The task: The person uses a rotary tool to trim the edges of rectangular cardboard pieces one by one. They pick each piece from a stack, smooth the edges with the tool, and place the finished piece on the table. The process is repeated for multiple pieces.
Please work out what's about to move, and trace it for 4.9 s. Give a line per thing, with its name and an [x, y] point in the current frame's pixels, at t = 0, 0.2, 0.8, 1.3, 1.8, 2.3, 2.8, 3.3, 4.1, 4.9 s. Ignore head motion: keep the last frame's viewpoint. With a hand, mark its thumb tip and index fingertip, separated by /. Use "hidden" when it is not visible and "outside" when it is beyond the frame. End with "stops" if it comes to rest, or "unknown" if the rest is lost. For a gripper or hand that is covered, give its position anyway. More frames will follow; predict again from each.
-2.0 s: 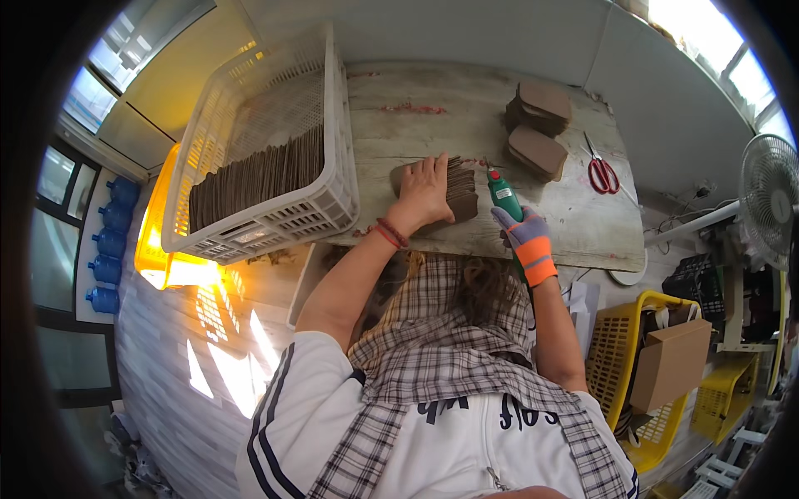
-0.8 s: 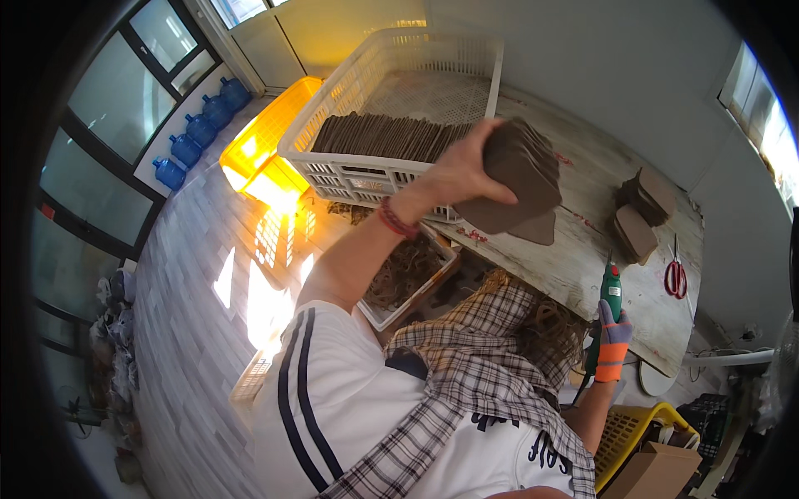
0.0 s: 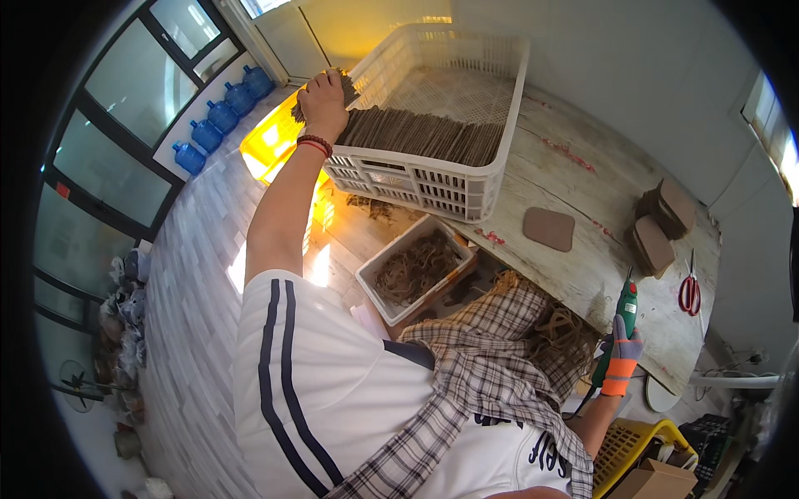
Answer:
green rotary tool: [625, 311] [626, 313] [619, 310] [616, 309] [616, 309] [617, 311] [616, 308] [616, 310] [614, 354] [607, 369]
stack of trimmed cardboard pieces: [330, 95] [336, 102] [343, 106] [341, 112] [335, 116] [339, 124] [330, 125] hidden hidden hidden
brown cardboard piece: [548, 228] [548, 228] [548, 228] [548, 228] [548, 228] [548, 228] [548, 228] [548, 228] [559, 226] [620, 232]
left hand: [333, 99]/[329, 74] [337, 108]/[323, 86] [347, 119]/[326, 87] [349, 115]/[325, 84] [342, 120]/[323, 96] [346, 127]/[333, 97] [357, 99]/[343, 81] [366, 112]/[361, 98] [543, 236]/[553, 211] [649, 244]/[659, 236]
right hand: [618, 317]/[620, 324] [617, 320]/[618, 326] [612, 317]/[613, 323] [610, 317]/[610, 323] [608, 319]/[609, 323] [609, 319]/[611, 322] [609, 316]/[611, 322] [608, 320]/[610, 324] [603, 358]/[605, 363] [595, 372]/[597, 376]

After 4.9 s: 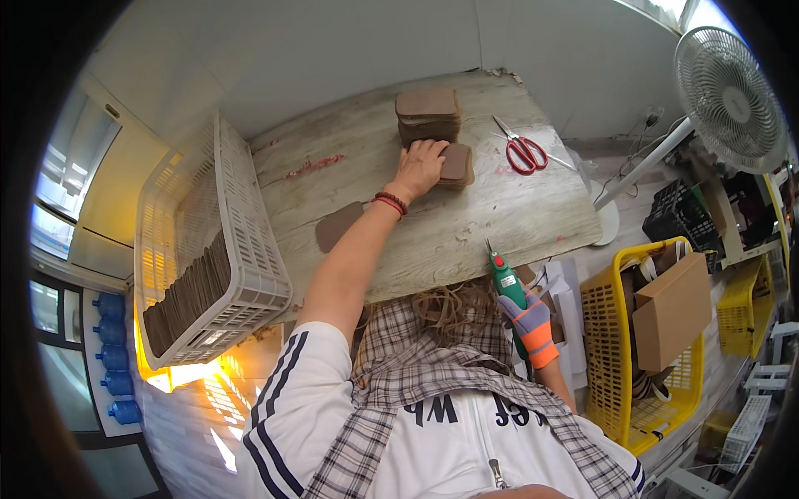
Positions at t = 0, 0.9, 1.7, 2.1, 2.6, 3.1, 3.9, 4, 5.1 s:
green rotary tool: [509, 286] [516, 287] [522, 295] [519, 299] [514, 303] [518, 304] [505, 301] [505, 303] [505, 288]
short stack of cardboard pieces: [447, 166] [443, 225] stops
tall stack of cardboard pieces: [428, 115] [428, 115] [436, 136] [441, 144] [448, 158] [438, 161] [438, 154] stops
brown cardboard piece: hidden hidden hidden hidden hidden hidden [429, 215] [422, 214] [447, 229]
left hand: [441, 160]/[444, 145] [418, 89]/[409, 83] [453, 98]/[436, 113] [452, 101]/[433, 114] [460, 122]/[438, 130] [444, 136]/[433, 129] [421, 224]/[402, 203] [415, 220]/[395, 203] [455, 247]/[442, 221]
right hand: [500, 300]/[509, 297] [508, 301]/[516, 296] [513, 309]/[522, 302] [508, 313]/[519, 306] [505, 318]/[518, 307] [510, 318]/[519, 310] [496, 318]/[510, 309] [496, 318]/[509, 309] [496, 307]/[502, 298]

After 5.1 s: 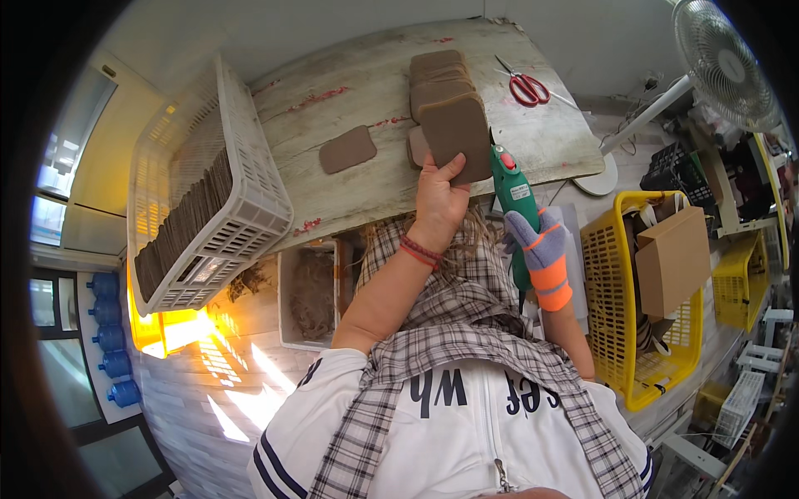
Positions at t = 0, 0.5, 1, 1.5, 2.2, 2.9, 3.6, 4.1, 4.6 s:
green rotary tool: [516, 196] [529, 196] [519, 226] [503, 225] [496, 240] [481, 239] [503, 224] [513, 231] [514, 225]
brown cardboard piece: [456, 138] [466, 163] [442, 183] [440, 210] [412, 210] [426, 238] [344, 143] stops
left hand: [464, 155]/[450, 132] [463, 179]/[456, 155] [428, 196]/[435, 172] [426, 219]/[436, 198] [405, 195]/[401, 185] [426, 224]/[435, 199] [327, 140]/[319, 130] [432, 148]/[423, 121] [448, 152]/[431, 128]
right hand: [508, 214]/[512, 209] [522, 215]/[525, 213] [513, 246]/[519, 234] [499, 245]/[505, 238] [498, 258]/[501, 254] [485, 261]/[489, 251] [504, 240]/[506, 239] [513, 247]/[513, 242] [513, 238]/[514, 239]

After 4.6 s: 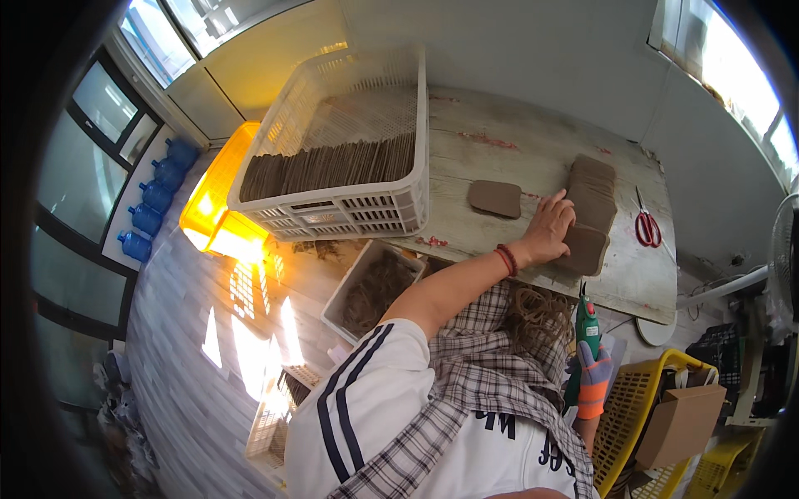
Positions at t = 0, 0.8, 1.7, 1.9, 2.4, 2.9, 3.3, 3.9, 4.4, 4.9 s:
green rotary tool: [588, 332] [599, 298] [616, 296] [617, 296] [614, 299] [619, 297] [621, 304] [598, 321] [591, 324] [577, 330]
brown cardboard piece: [579, 246] [579, 205] [595, 243] [595, 245] [593, 242] [596, 252] [591, 254] [559, 266] [543, 276] [533, 278]
left hand: [569, 248]/[569, 223] [570, 214]/[568, 204] [587, 251]/[588, 237] [587, 254]/[588, 238] [586, 252]/[588, 237] [588, 261]/[590, 247] [579, 262]/[581, 244] [550, 267]/[560, 252] [538, 268]/[544, 258] [540, 266]/[542, 258]
right hand: [583, 342]/[581, 343] [590, 308]/[591, 309] [605, 308]/[605, 307] [607, 307]/[606, 306] [603, 310]/[603, 311] [609, 308]/[608, 309] [611, 318]/[610, 315] [590, 336]/[593, 332] [586, 339]/[587, 339] [572, 344]/[574, 340]

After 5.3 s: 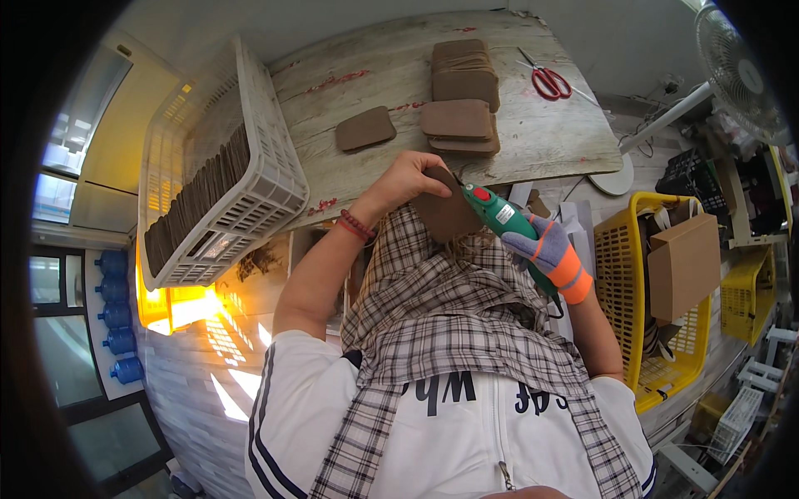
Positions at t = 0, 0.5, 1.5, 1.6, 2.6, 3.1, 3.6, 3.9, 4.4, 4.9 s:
green rotary tool: [504, 218] [513, 209] [522, 201] [523, 199] [546, 169] [532, 196] [540, 177] [549, 190] [541, 212] [536, 217]
brown cardboard piece: [446, 207] [362, 129] stops
brown cardboard piece: hidden hidden [440, 100] [441, 101] [494, 142] [468, 124] [493, 147] [486, 149] [469, 166] [461, 172]
left hand: [448, 193]/[450, 183] [350, 124]/[344, 113] [438, 111]/[427, 103] [438, 110]/[427, 101] [495, 157]/[488, 139] [471, 140]/[461, 123] [498, 165]/[491, 147] [481, 165]/[477, 144] [458, 177]/[463, 154] [445, 183]/[452, 160]
right hand: [504, 237]/[508, 234] [513, 228]/[515, 225] [518, 218]/[523, 218] [518, 215]/[523, 215] [540, 187]/[539, 188] [522, 213]/[527, 213] [533, 192]/[534, 195] [545, 207]/[545, 211] [538, 234]/[542, 229] [533, 241]/[537, 234]

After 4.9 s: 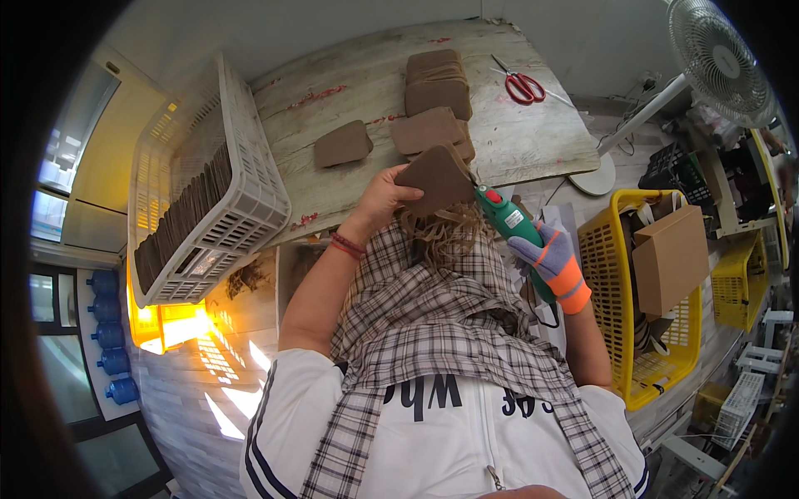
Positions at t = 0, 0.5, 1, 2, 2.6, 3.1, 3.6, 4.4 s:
green rotary tool: [512, 221] [507, 222] [505, 225] [484, 233] [495, 222] [502, 230] [506, 203] [518, 185]
brown cardboard piece: [436, 181] [440, 195] [433, 207] [427, 228] [339, 140] stops
brown cardboard piece: hidden [426, 130] [426, 130] [426, 130] [426, 130] [428, 130] [432, 120] [467, 157]
left hand: [422, 193]/[428, 169] [431, 207]/[438, 184] [424, 207]/[429, 190] [429, 217]/[433, 206] [327, 133]/[315, 126] [414, 140]/[400, 121] [434, 134]/[425, 121] [469, 172]/[464, 154]
right hand: [510, 244]/[514, 237] [507, 242]/[513, 237] [506, 245]/[512, 243] [484, 251]/[487, 244] [493, 239]/[497, 234] [500, 245]/[503, 245] [499, 220]/[504, 223] [513, 204]/[514, 207]

